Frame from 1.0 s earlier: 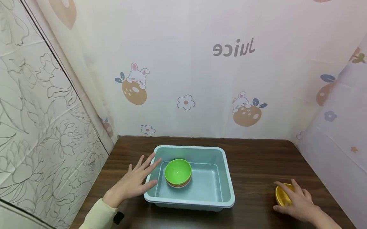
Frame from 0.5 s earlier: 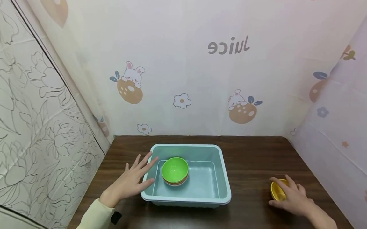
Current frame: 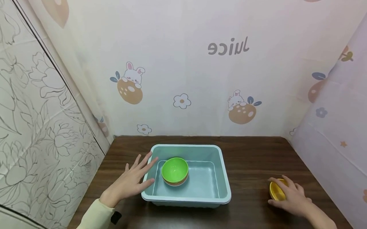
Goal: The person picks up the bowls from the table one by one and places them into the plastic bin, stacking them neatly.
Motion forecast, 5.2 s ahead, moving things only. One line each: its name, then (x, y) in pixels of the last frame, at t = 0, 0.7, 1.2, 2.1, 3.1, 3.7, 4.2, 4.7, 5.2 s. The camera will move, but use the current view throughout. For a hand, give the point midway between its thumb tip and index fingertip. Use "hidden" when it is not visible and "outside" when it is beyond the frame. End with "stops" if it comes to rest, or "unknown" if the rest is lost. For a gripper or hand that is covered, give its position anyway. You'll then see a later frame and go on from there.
yellow plastic bowl: (280, 190) (276, 182) (274, 179) (267, 165) (250, 147) (235, 141) (220, 143) (209, 146) (200, 150)
right hand: (275, 189) (271, 180) (269, 180) (263, 167) (245, 151) (231, 146) (217, 150) (207, 154) (197, 157)

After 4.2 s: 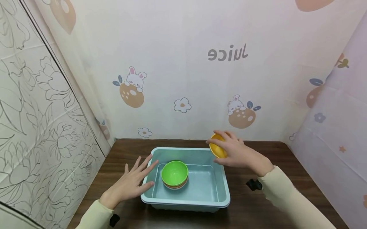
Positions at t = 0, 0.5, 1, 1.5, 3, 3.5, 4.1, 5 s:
yellow plastic bowl: (219, 146) (209, 149) (199, 153) (195, 158) (178, 168) (176, 168) (174, 170) (173, 174)
right hand: (216, 153) (206, 156) (196, 160) (192, 166) (175, 179) (172, 180) (171, 181) (171, 184)

